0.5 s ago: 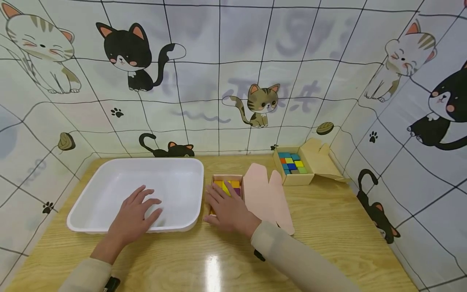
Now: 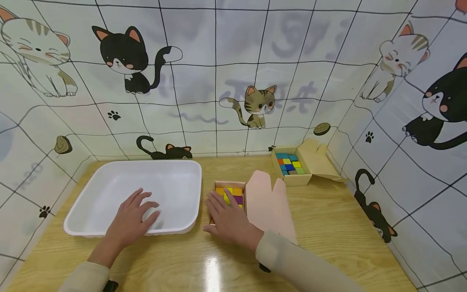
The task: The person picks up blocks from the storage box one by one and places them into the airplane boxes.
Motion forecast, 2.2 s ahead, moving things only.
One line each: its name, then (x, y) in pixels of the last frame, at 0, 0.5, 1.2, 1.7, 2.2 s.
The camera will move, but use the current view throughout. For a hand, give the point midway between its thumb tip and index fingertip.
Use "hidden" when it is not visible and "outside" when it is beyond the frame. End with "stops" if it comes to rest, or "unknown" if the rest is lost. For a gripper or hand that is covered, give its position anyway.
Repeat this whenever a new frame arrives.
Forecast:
pink cardboard box with colored blocks: (247, 205) (266, 209) (271, 213) (303, 209) (314, 206)
right hand: (208, 214) (230, 218) (237, 223) (269, 216) (287, 214)

